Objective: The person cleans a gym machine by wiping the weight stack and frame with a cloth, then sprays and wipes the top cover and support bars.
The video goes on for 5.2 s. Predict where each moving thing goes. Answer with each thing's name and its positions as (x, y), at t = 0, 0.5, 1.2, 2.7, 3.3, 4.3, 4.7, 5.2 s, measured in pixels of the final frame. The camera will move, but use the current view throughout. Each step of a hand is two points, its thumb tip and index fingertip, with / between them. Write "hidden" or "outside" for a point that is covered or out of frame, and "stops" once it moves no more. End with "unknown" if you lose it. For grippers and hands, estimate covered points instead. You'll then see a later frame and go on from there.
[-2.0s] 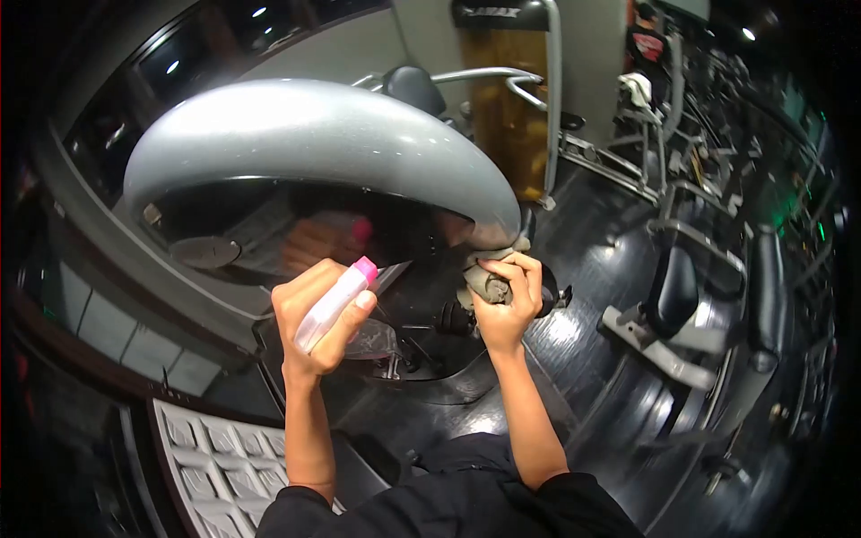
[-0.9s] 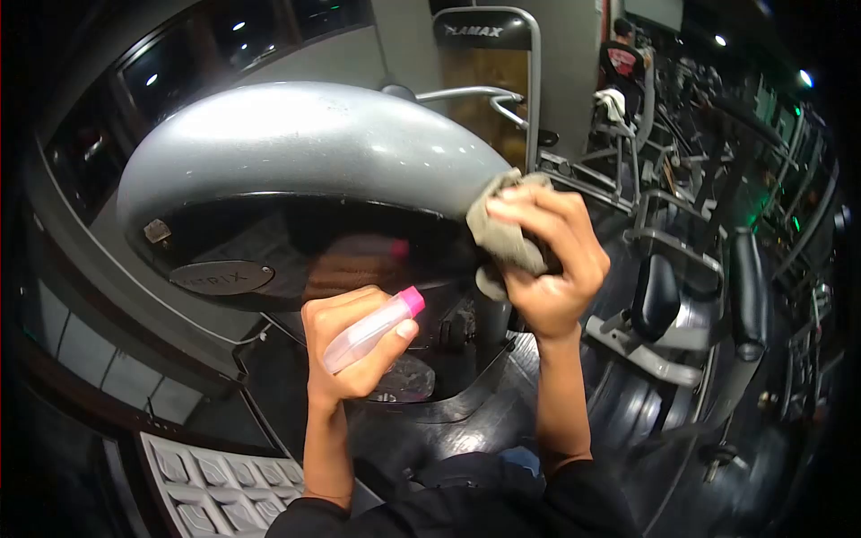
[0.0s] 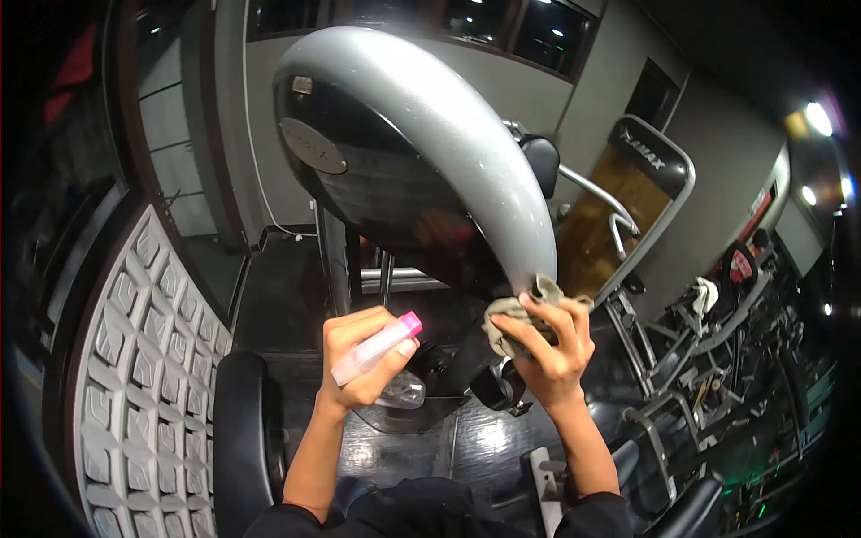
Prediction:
clear spray bottle with pink nozzle: (385, 366) (376, 381) (351, 341) (285, 264) (268, 277) (297, 282) (297, 283) (249, 266)
grey-green cleaning cloth: (522, 320) (488, 271) (508, 276) (487, 241) (478, 246) (443, 238) (464, 307) (472, 319)
left hand: (410, 344)/(406, 338) (401, 352)/(392, 346) (377, 310)/(378, 311) (299, 206)/(331, 229) (281, 241)/(311, 256) (311, 251)/(338, 267) (308, 252)/(336, 269) (255, 239)/(286, 255)
right hand: (514, 330)/(501, 313) (481, 304)/(472, 285) (511, 294)/(480, 263) (495, 258)/(470, 212) (482, 265)/(457, 222) (452, 272)/(432, 205) (458, 296)/(471, 286) (470, 312)/(483, 301)

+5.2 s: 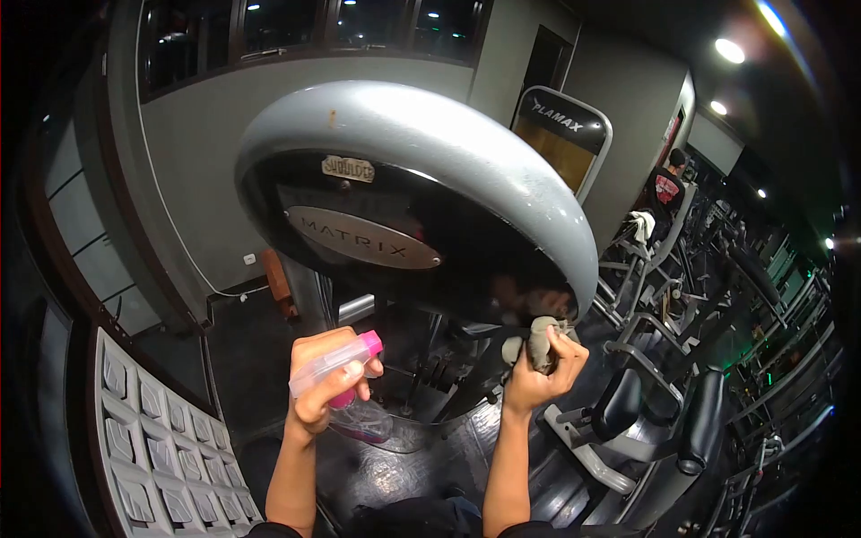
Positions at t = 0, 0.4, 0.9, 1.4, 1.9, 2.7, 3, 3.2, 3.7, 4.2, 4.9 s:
clear spray bottle with pink nozzle: (346, 397) (314, 391) (307, 311) (267, 230) (261, 240) (232, 164) (222, 158) (222, 166) (234, 176) (241, 240) (289, 278)
grey-green cleaning cloth: (540, 343) (482, 334) (485, 319) (495, 282) (529, 276) (543, 161) (489, 151) (537, 175) (521, 232) (513, 263) (405, 265)
left hand: (351, 370)/(369, 364) (322, 367)/(345, 366) (328, 286)/(349, 283) (301, 166)/(324, 191) (351, 174)/(355, 167) (268, 99)/(288, 137) (242, 94)/(276, 134) (238, 94)/(276, 130) (242, 105)/(280, 132) (254, 194)/(289, 214) (307, 258)/(327, 259)
right hand: (531, 337)/(548, 327) (479, 325)/(493, 315) (479, 313)/(493, 295) (486, 284)/(501, 246) (515, 279)/(538, 242) (533, 155)/(557, 133) (480, 164)/(498, 122) (523, 174)/(552, 153) (506, 232)/(536, 208) (503, 263)/(528, 231) (415, 276)/(414, 238)

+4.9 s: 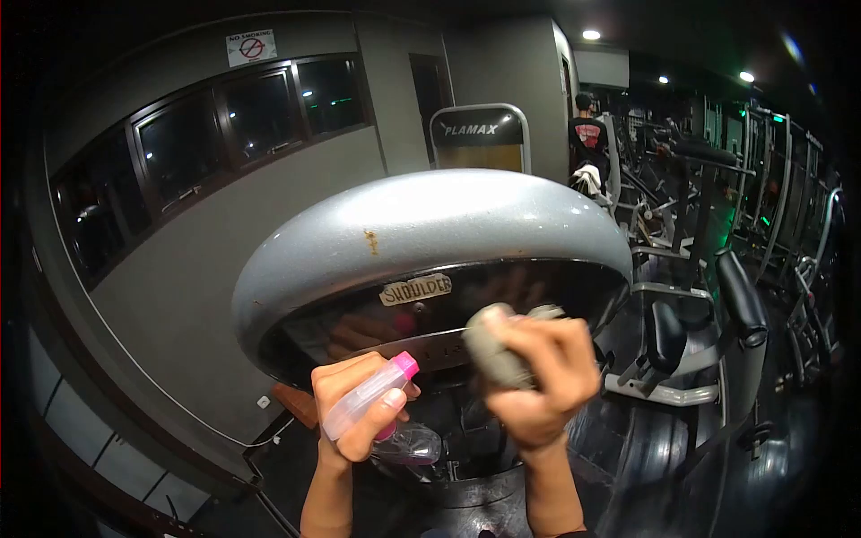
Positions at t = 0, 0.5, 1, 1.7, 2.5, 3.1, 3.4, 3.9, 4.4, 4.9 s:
clear spray bottle with pink nozzle: (387, 424) (382, 427) (384, 431) (403, 443) (400, 465) (350, 472) (350, 469) (324, 462) (296, 428) (259, 385)
grey-green cleaning cloth: (498, 347) (526, 352) (540, 366) (464, 405) (517, 391) (507, 383) (404, 404) (391, 394) (381, 372) (371, 359)
left hand: (400, 397)/(408, 384) (396, 401)/(404, 392) (394, 403)/(400, 396) (411, 422)/(414, 413) (407, 437)/(413, 433) (347, 441)/(361, 437) (348, 439)/(365, 433) (320, 434)/(340, 427) (290, 395)/(316, 388) (256, 337)/(291, 333)
right hand: (505, 351)/(500, 320) (517, 352)/(530, 325) (522, 363)/(541, 344) (460, 399)/(467, 383) (494, 391)/(517, 373) (497, 379)/(510, 358) (426, 417)/(399, 380) (414, 404)/(387, 368) (411, 381)/(372, 341) (397, 372)/(367, 333)

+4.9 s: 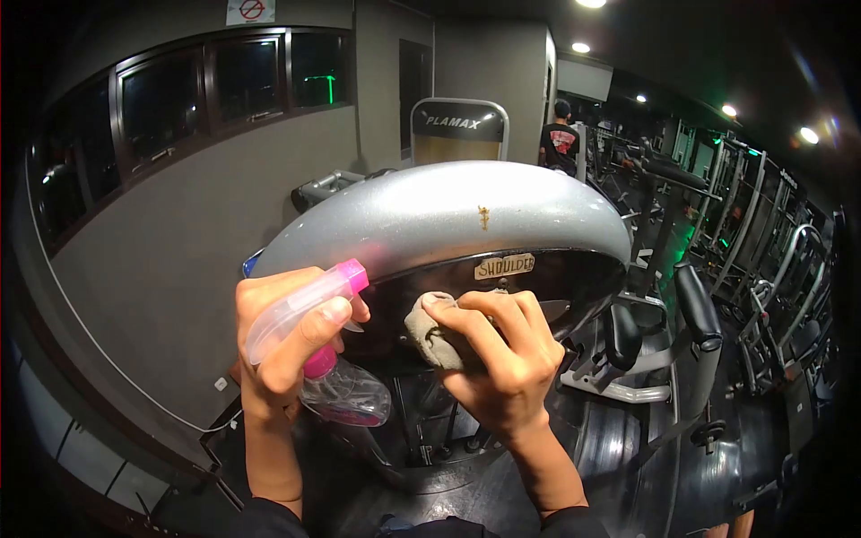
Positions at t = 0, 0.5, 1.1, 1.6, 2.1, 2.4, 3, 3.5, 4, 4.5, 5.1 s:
clear spray bottle with pink nozzle: (326, 366) (321, 354) (319, 359) (348, 360) (304, 360) (255, 341) (210, 304) (219, 309) (226, 325) (275, 395) (319, 403)
grey-green cleaning cloth: (437, 332) (542, 275) (461, 247) (566, 226) (414, 179) (503, 151) (523, 215) (518, 269) (468, 321) (463, 342) (485, 358)
left hand: (339, 307)/(356, 304) (328, 281)/(358, 298) (318, 272)/(353, 280) (366, 227)/(384, 267) (304, 221)/(336, 265) (254, 219)/(298, 260) (211, 229)/(258, 262) (228, 238)/(272, 283) (234, 288)/(271, 306) (303, 393)/(309, 390) (347, 400)/(348, 390)
right hand: (456, 345)/(443, 305) (524, 281)/(550, 252) (474, 248)/(474, 208) (565, 235)/(571, 205) (437, 187)/(435, 156) (498, 159)/(503, 140) (508, 242)/(518, 197) (497, 270)/(516, 246) (461, 314)/(478, 290) (459, 337)/(468, 320) (471, 352)/(491, 332)

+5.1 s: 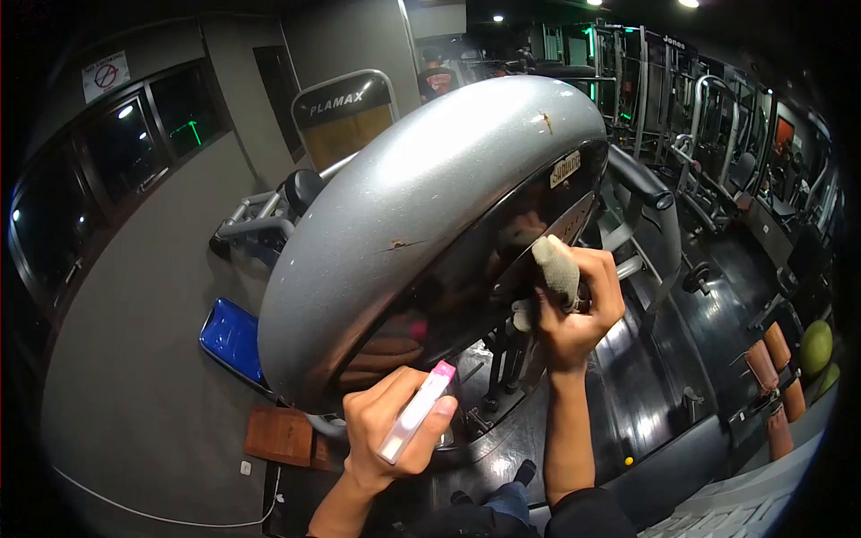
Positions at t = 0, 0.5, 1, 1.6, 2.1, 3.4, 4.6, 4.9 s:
clear spray bottle with pink nozzle: (421, 421) (422, 428) (418, 436) (419, 437) (378, 451) (310, 445) (294, 455) (295, 456)
grey-green cleaning cloth: (556, 273) (563, 281) (551, 292) (540, 329) (427, 392) (504, 278) (315, 268) (296, 277)
left hand: (451, 396)/(438, 387) (438, 402)/(432, 396) (438, 421)/(426, 406) (432, 410)/(423, 405) (392, 432)/(392, 421) (314, 427)/(331, 406) (282, 420)/(311, 408) (282, 424)/(310, 412)
right hand: (534, 277)/(554, 244) (553, 279)/(565, 256) (546, 294)/(557, 280) (532, 321)/(543, 312) (408, 390)/(430, 380) (488, 280)/(495, 252) (316, 284)/(307, 239) (304, 277)/(316, 254)

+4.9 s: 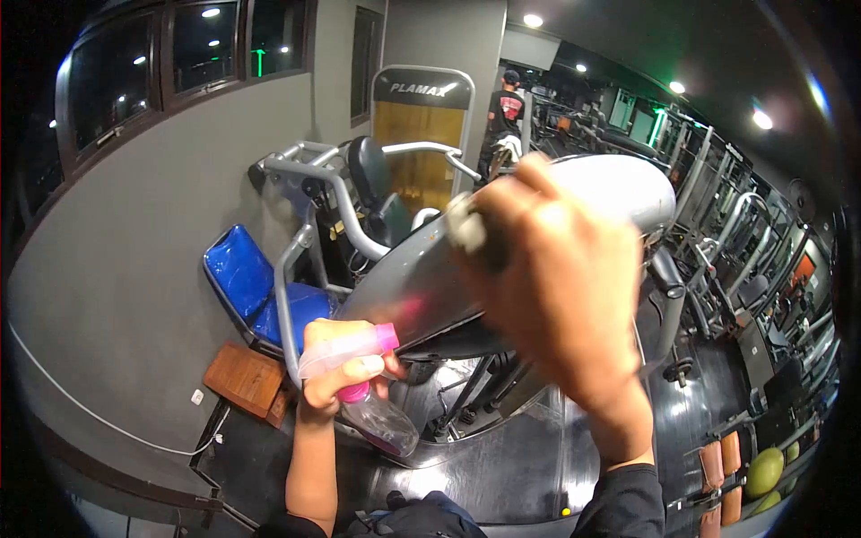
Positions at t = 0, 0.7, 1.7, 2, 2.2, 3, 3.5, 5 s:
clear spray bottle with pink nozzle: (362, 399) (323, 404) (345, 392) (348, 391) (338, 391) (341, 395) (342, 399) (274, 361)
grey-green cleaning cloth: (474, 231) (377, 306) (455, 365) (474, 364) (438, 376) (476, 376) (430, 379) (370, 329)
left hand: (368, 363)/(389, 359) (320, 380)/(340, 369) (344, 371)/(357, 362) (345, 377)/(360, 366) (345, 379)/(359, 372) (347, 391)/(360, 380) (337, 385)/(350, 379) (278, 342)/(302, 347)
right hand: (480, 235)/(504, 221) (403, 322)/(398, 305) (462, 379)/(461, 339) (468, 375)/(481, 347) (438, 376)/(449, 356) (458, 362)/(482, 367) (418, 378)/(439, 366) (362, 322)/(365, 317)

